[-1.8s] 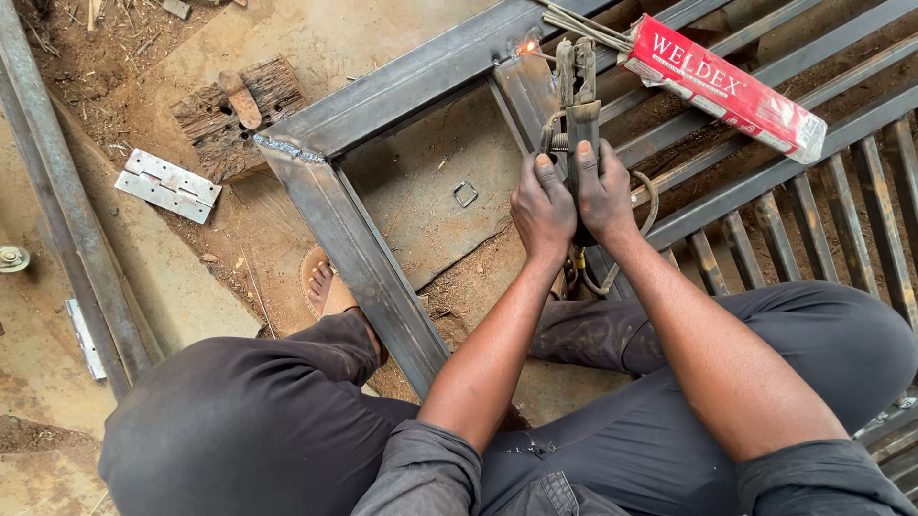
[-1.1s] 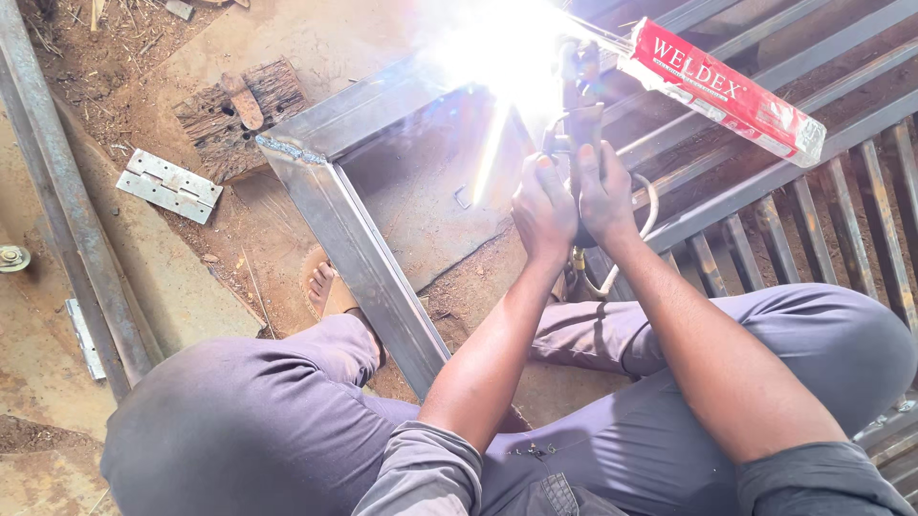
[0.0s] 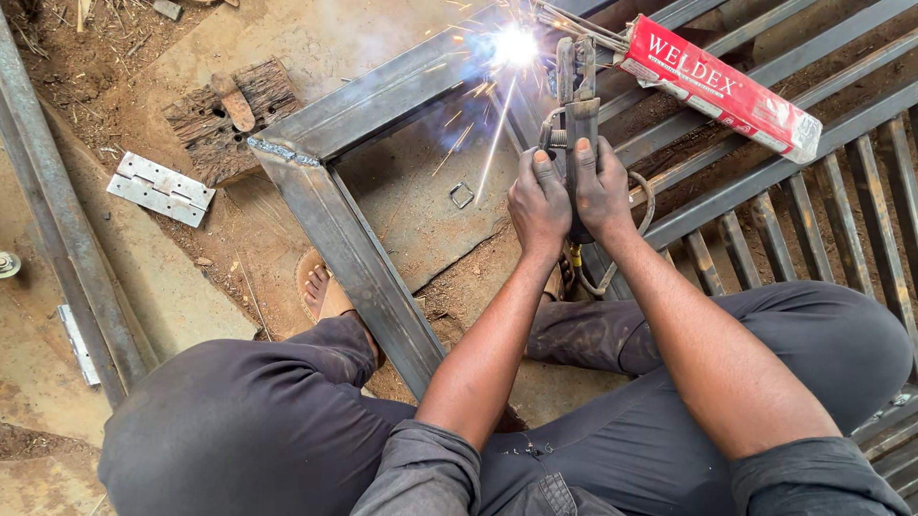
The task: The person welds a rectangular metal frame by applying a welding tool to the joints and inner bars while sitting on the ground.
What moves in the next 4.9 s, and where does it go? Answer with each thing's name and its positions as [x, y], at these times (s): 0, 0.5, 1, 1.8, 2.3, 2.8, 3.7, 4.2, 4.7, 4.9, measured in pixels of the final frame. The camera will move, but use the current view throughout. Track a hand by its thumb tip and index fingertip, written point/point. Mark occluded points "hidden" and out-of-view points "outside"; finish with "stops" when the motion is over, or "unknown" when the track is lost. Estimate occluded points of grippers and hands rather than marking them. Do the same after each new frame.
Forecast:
welding electrode holder: [579, 115] [578, 116] [574, 117] [577, 116] [578, 114] [577, 116] [581, 111] [585, 113] [563, 125] [559, 123]
left hand: [543, 152]/[542, 152] [543, 154]/[544, 154] [539, 155]/[542, 157] [540, 154]/[542, 155] [543, 153]/[545, 157] [540, 154]/[545, 160] [542, 150]/[544, 153] [544, 151]/[546, 149] [531, 167]/[534, 170] [528, 166]/[531, 168]
right hand: [580, 142]/[577, 154] [579, 145]/[575, 152] [576, 145]/[574, 156] [577, 144]/[575, 156] [580, 144]/[576, 150] [578, 144]/[576, 151] [581, 141]/[576, 147] [584, 142]/[579, 149] [563, 153]/[562, 158] [560, 152]/[561, 160]

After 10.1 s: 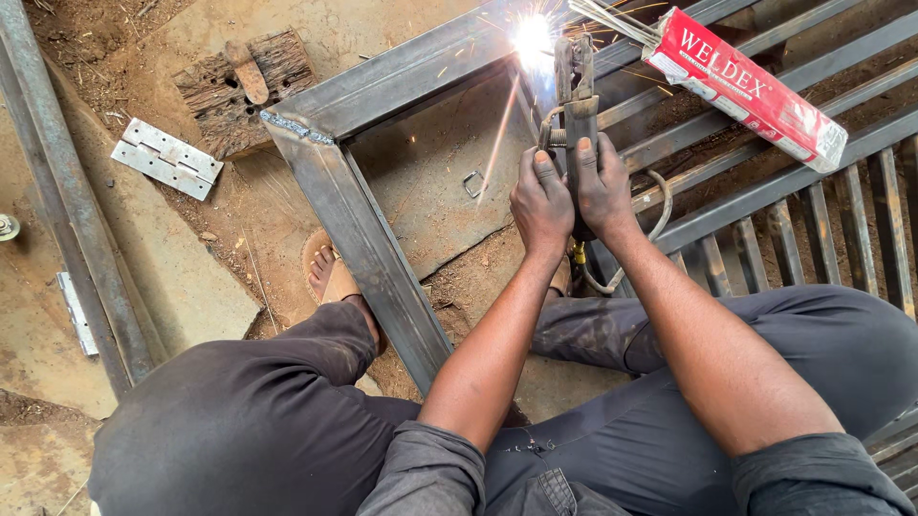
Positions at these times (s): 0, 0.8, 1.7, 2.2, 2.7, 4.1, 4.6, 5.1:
welding electrode holder: [579, 112] [584, 111] [583, 108] [578, 109] [580, 107] [579, 93] [554, 67] outside
left hand: [544, 152]/[546, 152] [545, 151]/[548, 151] [545, 146]/[548, 146] [542, 148]/[544, 147] [543, 145]/[544, 145] [538, 138]/[541, 141] [497, 100]/[523, 89] [292, 59]/outside
right hand: [582, 141]/[579, 145] [585, 142]/[580, 144] [584, 136]/[579, 143] [579, 138]/[575, 147] [581, 136]/[576, 134] [564, 129]/[574, 122] [544, 116]/[584, 47] [457, 125]/outside

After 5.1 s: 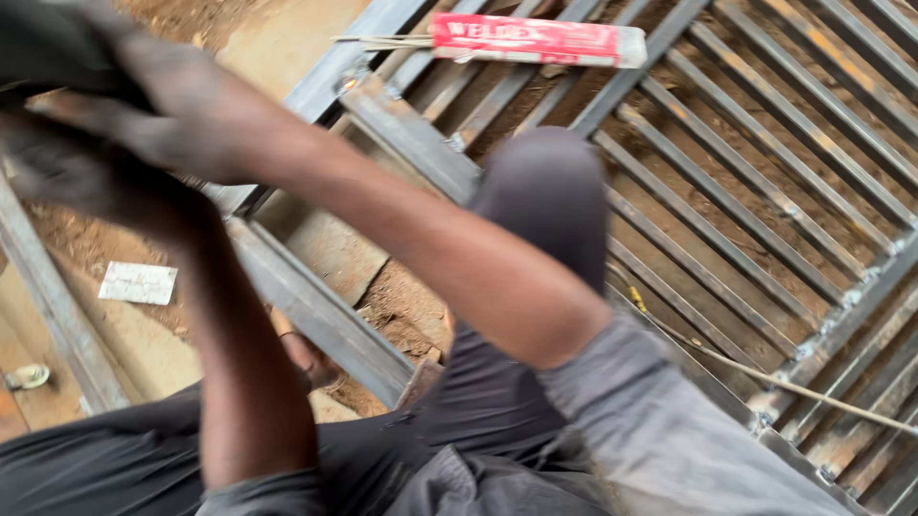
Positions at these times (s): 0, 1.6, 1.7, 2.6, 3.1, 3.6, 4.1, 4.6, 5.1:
welding electrode holder: [57, 50] [646, 23] [641, 32] outside outside outside outside outside outside
red Weldex box of welding rods: [534, 42] hidden hidden [531, 58] [502, 69] [461, 43] [294, 27] [309, 49] [323, 69]
left hand: [58, 135]/[63, 104] [429, 77]/[422, 78] [453, 88]/[446, 90] [484, 92]/[473, 46] [461, 92]/[453, 74] [413, 62]/[408, 39] [275, 52]/[264, 38] unknown
right hand: [72, 108]/outside outside/[652, 2] outside/[647, 3] outside outside outside outside outside outside

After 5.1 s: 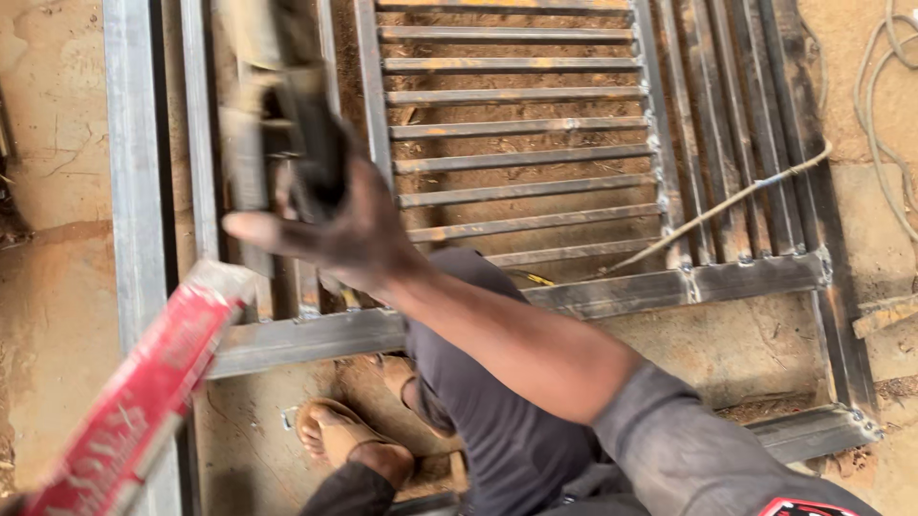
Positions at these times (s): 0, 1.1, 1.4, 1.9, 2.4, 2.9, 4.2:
welding electrode holder: [294, 107] [318, 271] [322, 306] [271, 279] [295, 212] [348, 106] outside
red Weldex box of welding rods: [143, 394] [308, 274] [304, 292] [235, 269] [278, 238] [305, 122] outside
small wooden stool: [410, 501] [410, 501] [410, 501] [410, 501] outside [608, 451] [262, 115]
left hand: [84, 467]/[59, 448] [308, 356]/[285, 345] [332, 379]/[300, 350] outside [533, 505]/[525, 505] outside [381, 279]/[351, 330]
right hand: [239, 227]/[277, 146] [288, 302]/[320, 284] [314, 343]/[324, 333] [270, 320]/[289, 307] [320, 245]/[327, 241] [383, 133]/[383, 142] unknown

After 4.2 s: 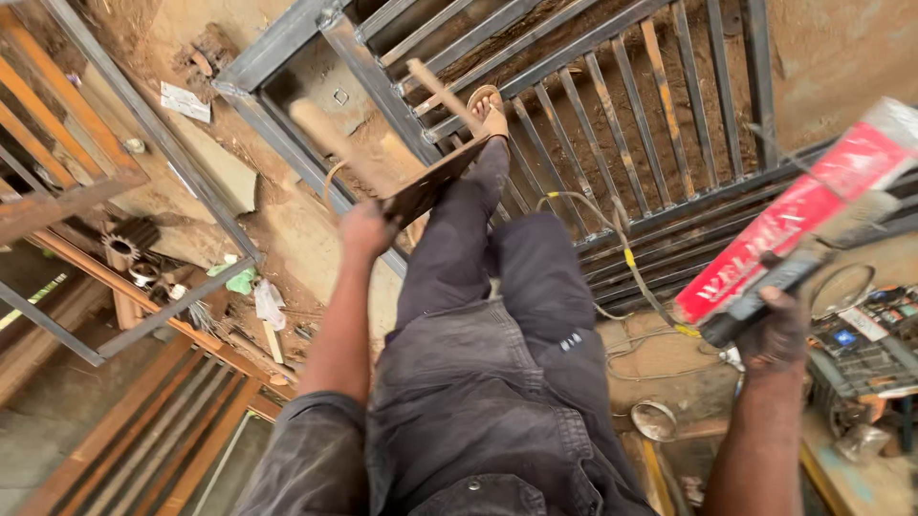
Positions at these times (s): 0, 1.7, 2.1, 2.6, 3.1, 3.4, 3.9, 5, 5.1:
welding electrode holder: [796, 265] [813, 251] [819, 248] [773, 165] [547, 62] [432, 51] [418, 56] stops
red Weldex box of welding rods: [796, 215] [816, 224] [825, 223] [765, 130] [459, 112] [391, 146] [403, 155] [398, 148] [396, 148]
small wooden stool: [423, 179] hidden hidden outside stops
left hand: [401, 216]/[384, 209] outside outside [711, 202]/[698, 195] [507, 157]/[493, 148] [437, 159]/[428, 155] [424, 159]/[422, 162] stops
right hand: [767, 293]/[770, 250] [825, 253]/[786, 238] [831, 252]/[793, 236] [762, 192]/[748, 168] [539, 114]/[544, 60] [440, 92]/[438, 48] [427, 87]/[424, 46] stops

